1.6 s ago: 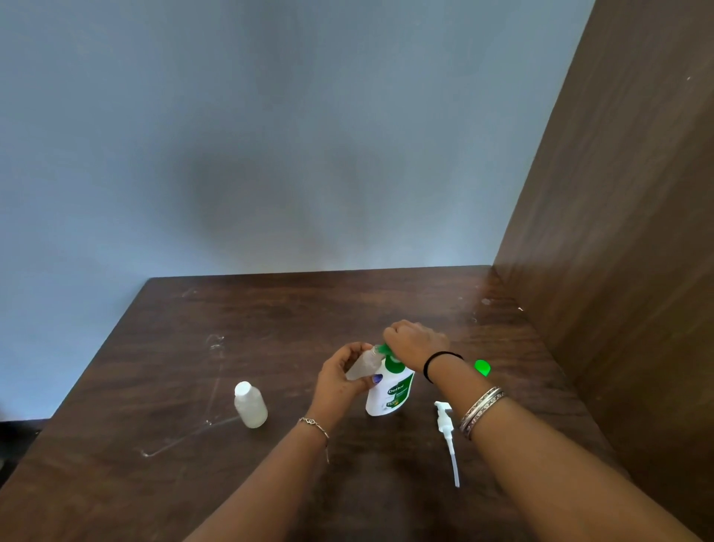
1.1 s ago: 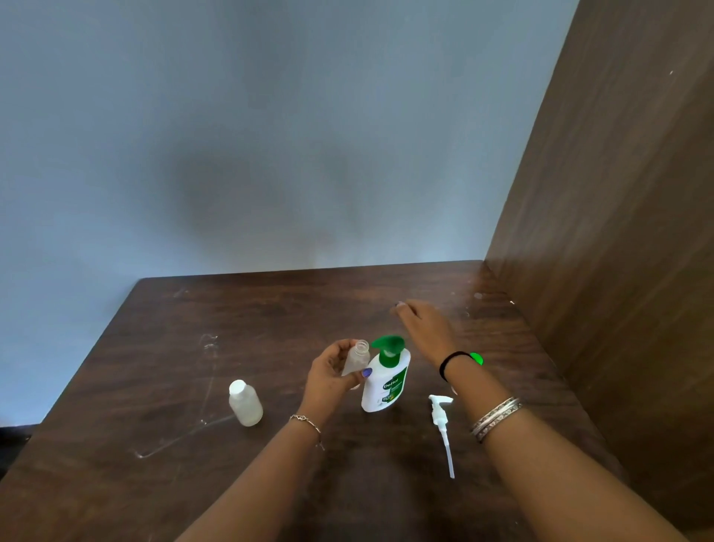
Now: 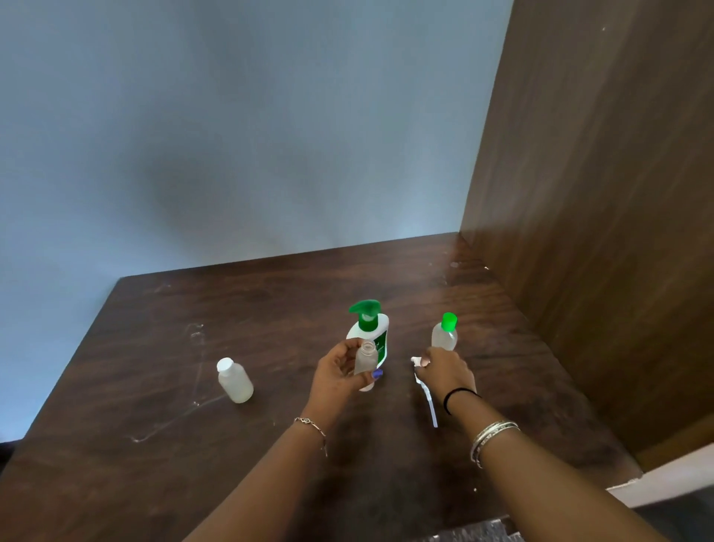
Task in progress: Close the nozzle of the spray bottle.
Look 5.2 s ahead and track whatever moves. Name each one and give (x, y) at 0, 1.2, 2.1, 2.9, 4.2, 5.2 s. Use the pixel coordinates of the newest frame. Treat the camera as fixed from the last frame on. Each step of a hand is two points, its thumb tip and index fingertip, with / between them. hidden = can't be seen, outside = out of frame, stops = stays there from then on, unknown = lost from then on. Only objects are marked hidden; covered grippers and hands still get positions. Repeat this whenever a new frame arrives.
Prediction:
small clear spray bottle: (365, 362) (379, 300) (325, 308) (325, 309) (323, 297) (328, 295)
white pump nozzle with tube: (421, 372) (398, 197) (318, 264) (320, 263) (317, 250) (318, 244)
left hand: (377, 378)/(366, 345) (393, 313)/(379, 282) (340, 309)/(321, 276) (335, 312)/(326, 283) (338, 289)/(315, 261) (333, 293)/(334, 265)
right hand: (418, 362)/(423, 362) (390, 203)/(395, 196) (322, 273)/(318, 258) (311, 279)/(317, 265) (322, 264)/(315, 250) (324, 257)/(318, 238)

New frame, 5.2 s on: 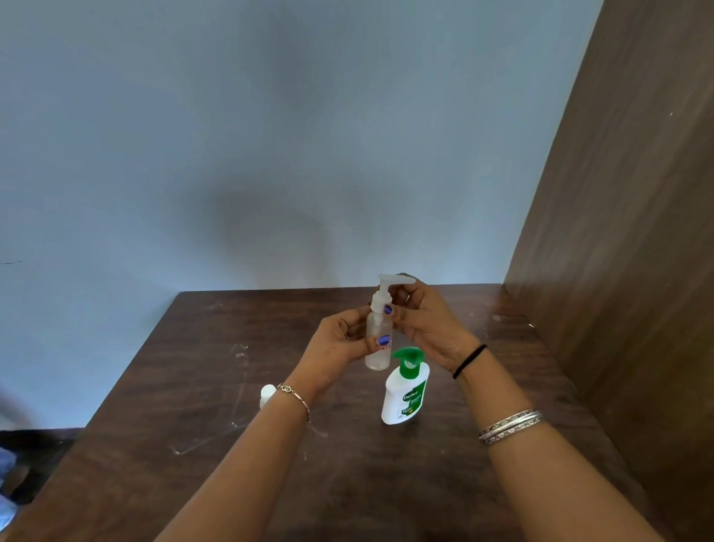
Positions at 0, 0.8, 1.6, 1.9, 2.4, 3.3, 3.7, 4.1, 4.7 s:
right hand: (386, 309)/(376, 286) (382, 298)/(367, 286) (386, 308)/(384, 291) (391, 308)/(379, 293) (387, 314)/(380, 297) (372, 310)/(374, 295) (391, 302)/(370, 292) (383, 306)/(367, 298) (370, 315)/(378, 299)

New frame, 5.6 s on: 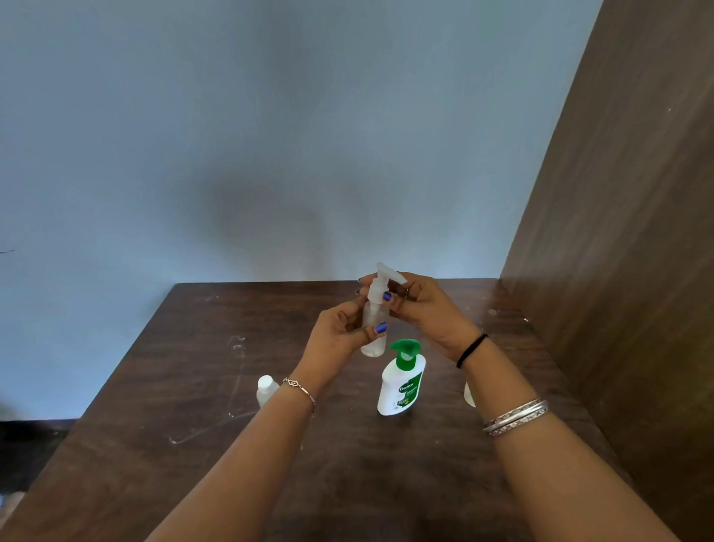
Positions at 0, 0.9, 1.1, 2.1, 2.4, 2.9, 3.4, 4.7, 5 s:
small clear spray bottle: (375, 330) (380, 333) (380, 333) (381, 305) (384, 300) (379, 304) (375, 301) (374, 313) (374, 316)
white pump nozzle with tube: (379, 286) (384, 288) (386, 289) (388, 255) (390, 249) (387, 256) (384, 254) (377, 273) (378, 276)
left hand: (384, 327)/(382, 301) (387, 333)/(389, 307) (388, 331)/(387, 303) (387, 303)/(394, 277) (387, 299)/(394, 269) (387, 301)/(393, 274) (386, 297)/(388, 268) (384, 310)/(379, 286) (383, 315)/(382, 294)
right hand: (378, 297)/(365, 275) (382, 293)/(367, 283) (387, 294)/(369, 282) (394, 267)/(374, 250) (397, 258)/(375, 244) (376, 275)/(385, 252) (384, 260)/(372, 239) (367, 288)/(363, 266) (370, 287)/(361, 266)

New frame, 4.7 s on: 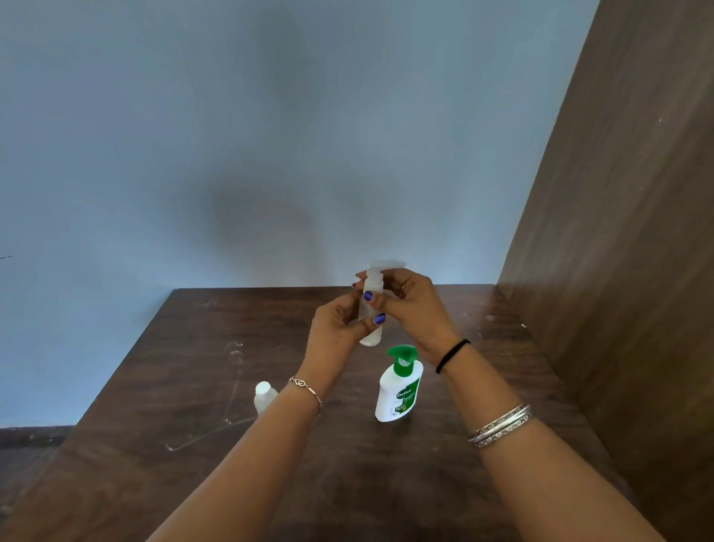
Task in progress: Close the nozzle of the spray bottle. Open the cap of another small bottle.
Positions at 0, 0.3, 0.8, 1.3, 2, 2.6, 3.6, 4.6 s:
small clear spray bottle: (370, 320) (370, 323) (352, 324) (326, 355) (296, 404) hidden (303, 398) (303, 398)
white pump nozzle with tube: (374, 280) (375, 283) (353, 291) (329, 323) (300, 381) hidden (299, 380) (299, 380)
small clear oval bottle: (469, 398) (469, 398) (469, 398) (469, 398) (469, 398) (469, 398) (477, 361) (390, 373)
small green bottle cap: hidden hidden (481, 378) (481, 378) (481, 378) (481, 378) (497, 334) (408, 329)
left hand: (381, 317)/(376, 293) (380, 321)/(380, 300) (355, 323)/(349, 291) (342, 360)/(332, 332) (274, 394)/(273, 374) (360, 315)/(358, 298) (464, 375)/(451, 333) (408, 360)/(417, 354)
right hand: (364, 295)/(360, 273) (367, 294)/(358, 273) (347, 301)/(357, 280) (321, 335)/(327, 319) (296, 395)/(297, 375) (398, 315)/(389, 297) (474, 344)/(482, 328) (390, 328)/(394, 335)

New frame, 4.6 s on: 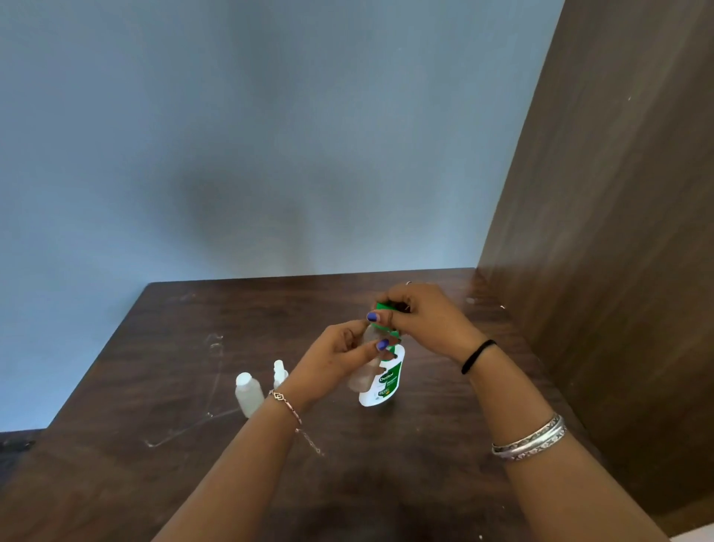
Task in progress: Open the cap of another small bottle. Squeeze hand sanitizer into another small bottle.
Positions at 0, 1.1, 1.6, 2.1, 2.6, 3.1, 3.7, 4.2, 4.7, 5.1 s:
small clear oval bottle: (369, 358) (363, 360) (362, 358) (364, 349) (354, 359) (354, 357) (351, 354) stops
small green bottle cap: (385, 312) (382, 313) (381, 313) (434, 317) (431, 403) stops
left hand: (387, 343)/(396, 337) (379, 346)/(385, 332) (378, 349)/(385, 332) (376, 349)/(376, 322) (368, 361)/(362, 333) (366, 358)/(362, 331) (363, 356)/(359, 338) (366, 350)/(361, 328) stops
right hand: (368, 313)/(373, 320) (364, 320)/(368, 305) (374, 320)/(369, 314) (430, 327)/(431, 312) (432, 419)/(426, 397) (438, 395)/(430, 373) (374, 317)/(367, 336) (374, 326)/(374, 338) stops

